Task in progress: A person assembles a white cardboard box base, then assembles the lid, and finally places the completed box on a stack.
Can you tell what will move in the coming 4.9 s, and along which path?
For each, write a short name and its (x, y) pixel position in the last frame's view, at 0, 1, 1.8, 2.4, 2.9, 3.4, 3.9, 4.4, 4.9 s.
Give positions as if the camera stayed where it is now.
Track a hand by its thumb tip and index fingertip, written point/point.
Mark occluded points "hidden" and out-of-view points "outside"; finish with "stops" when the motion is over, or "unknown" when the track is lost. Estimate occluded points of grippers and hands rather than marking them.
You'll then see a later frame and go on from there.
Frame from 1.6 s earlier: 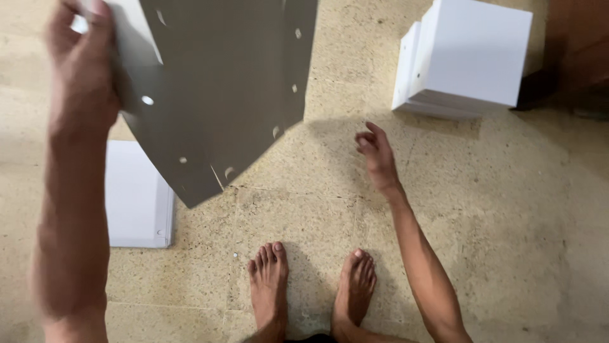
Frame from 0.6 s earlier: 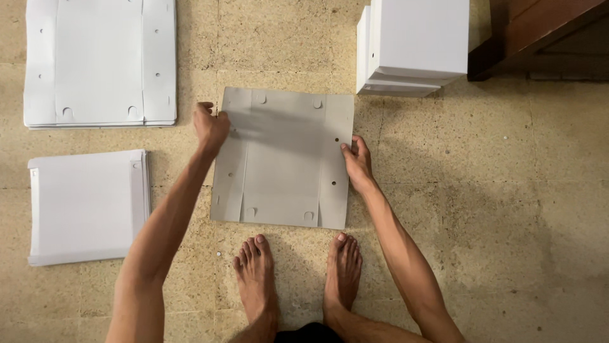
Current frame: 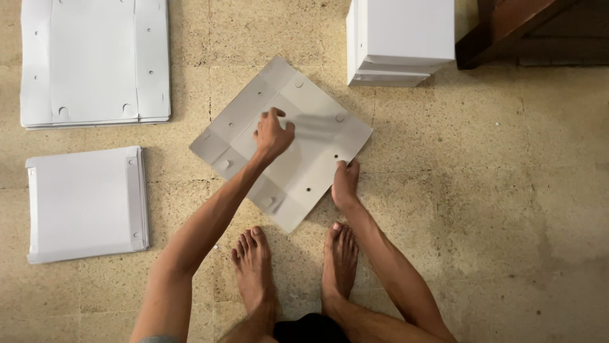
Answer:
white and gray cardboard box base: (282, 143) (260, 159) (245, 162) (244, 164) (242, 167) (238, 173) (232, 178) (229, 177) (255, 155)
left hand: (290, 126)/(283, 117) (306, 190)/(300, 195) (289, 191)/(286, 199) (284, 189)/(283, 195) (287, 190)/(284, 198) (287, 195)/(286, 201) (280, 202)/(281, 197) (284, 195)/(283, 198) (274, 215)/(276, 215)
right hand: (340, 161)/(348, 157) (331, 175)/(326, 181) (288, 193)/(293, 200) (287, 193)/(292, 199) (288, 194)/(290, 200) (291, 198)/(291, 205) (286, 203)/(284, 204) (291, 189)/(281, 194) (343, 164)/(340, 166)

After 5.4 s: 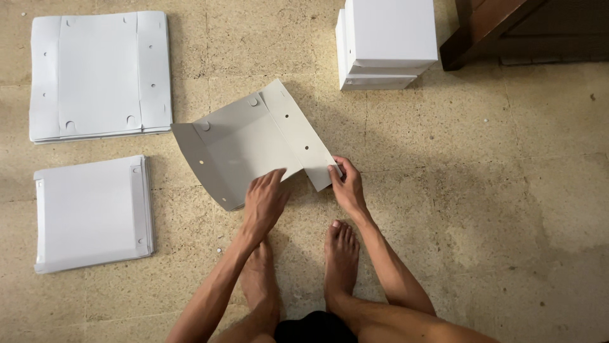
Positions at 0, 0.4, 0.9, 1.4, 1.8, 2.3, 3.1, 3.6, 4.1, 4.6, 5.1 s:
white and gray cardboard box base: (255, 148) (254, 154) (241, 166) (231, 169) (225, 166) (228, 167) (228, 168) (229, 168) (230, 168) stops
left hand: (288, 191)/(286, 171) (302, 192)/(306, 187) (305, 193)/(293, 178) (289, 175)/(293, 173) (282, 176)/(286, 168) (280, 182)/(284, 178) (283, 175)/(284, 177) (282, 176)/(284, 177) (280, 176)/(283, 181) (283, 180)/(287, 181) (285, 186)/(291, 179)
right hand: (331, 167)/(329, 158) (331, 164)/(331, 157) (308, 172)/(303, 180) (308, 182)/(312, 181) (285, 195)/(281, 204) (296, 183)/(293, 192) (290, 179)/(293, 189) stops

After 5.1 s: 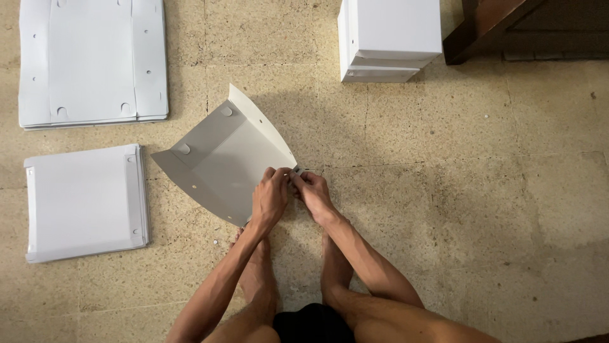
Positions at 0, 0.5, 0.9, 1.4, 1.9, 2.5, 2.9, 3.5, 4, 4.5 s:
white and gray cardboard box base: (231, 158) (231, 158) (232, 158) (235, 157) (242, 157) (244, 157) (245, 159) (250, 158) (262, 155) (260, 153)
left hand: (283, 178)/(289, 172) (287, 179)/(291, 178) (289, 182)/(295, 174) (293, 178)/(297, 176) (298, 185)/(299, 185) (302, 185)/(299, 177) (254, 211)/(205, 191) (265, 217)/(218, 177) (262, 213)/(225, 170) (263, 207)/(227, 170)
right hand: (289, 174)/(291, 184) (292, 176)/(287, 179) (298, 197)/(290, 184) (318, 185)/(305, 175) (303, 190)/(305, 165) (304, 195)/(306, 168) (296, 193)/(302, 157) (297, 194)/(299, 163) (289, 204)/(295, 154) (286, 200)/(297, 155)

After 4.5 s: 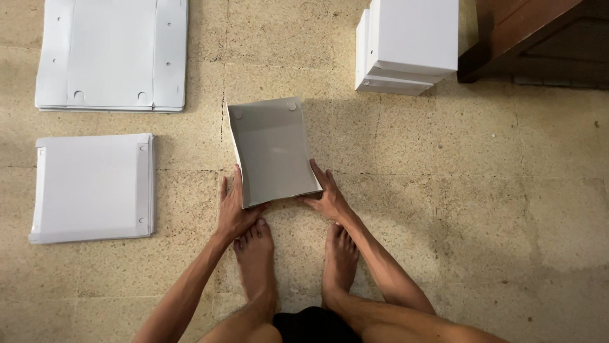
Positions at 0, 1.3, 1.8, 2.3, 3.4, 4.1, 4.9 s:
white and gray cardboard box base: (273, 152) (276, 153) (281, 143) (287, 144) (288, 143) (279, 143) (270, 148)
left hand: (271, 207)/(239, 167) (272, 208)/(242, 169) (216, 176)/(212, 141) (342, 189)/(330, 159) (323, 177)/(319, 179) (305, 195)/(297, 194) (299, 181)/(295, 188)
right hand: (295, 201)/(309, 158) (298, 201)/(312, 163) (292, 217)/(291, 202) (361, 173)/(356, 173) (329, 173)/(325, 178) (315, 181)/(316, 187) (300, 182)/(301, 187)

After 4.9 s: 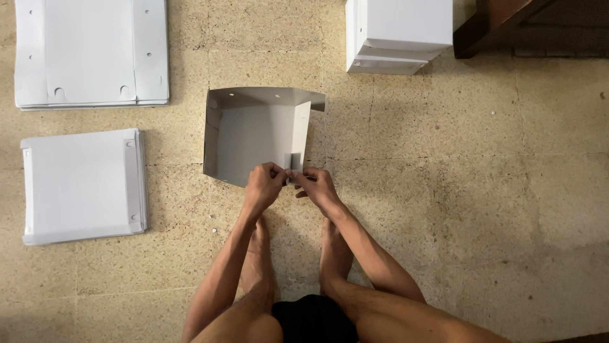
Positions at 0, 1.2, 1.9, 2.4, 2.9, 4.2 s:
white and gray cardboard box base: (257, 138) (257, 142) (249, 141) (254, 138) (274, 155) (276, 165)
left hand: (289, 170)/(286, 178) (294, 175)/(293, 180) (291, 175)/(288, 176) (287, 181)/(287, 182) (294, 207)/(291, 201) (323, 172)/(315, 167)
right hand: (289, 172)/(291, 176) (296, 181)/(295, 185) (295, 184)/(286, 178) (306, 175)/(296, 176) (336, 158)/(366, 152) (328, 153)/(330, 163)

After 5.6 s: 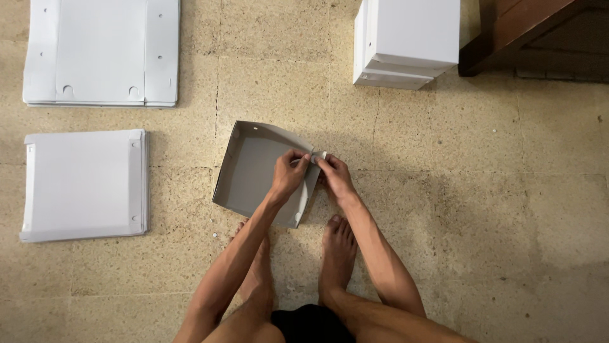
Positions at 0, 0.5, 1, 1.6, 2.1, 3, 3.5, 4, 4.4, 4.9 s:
white and gray cardboard box base: (266, 174) (266, 173) (264, 174) (265, 173) (264, 173) (262, 174) (258, 170) (262, 169) (274, 175) (280, 172)
left hand: (308, 154)/(307, 157) (307, 154)/(307, 158) (307, 154)/(307, 157) (308, 154)/(309, 159) (309, 159)/(311, 161) (311, 165)/(312, 162) (307, 160)/(308, 161) (318, 167)/(314, 168) (278, 156)/(279, 147) (249, 140)/(263, 130)
right hand: (314, 156)/(317, 163) (309, 156)/(311, 159) (307, 157)/(309, 159) (310, 158)/(312, 163) (307, 157)/(312, 164) (310, 156)/(308, 180) (322, 155)/(313, 156) (317, 161)/(315, 157) (314, 151)/(313, 154) (315, 138)/(313, 125)

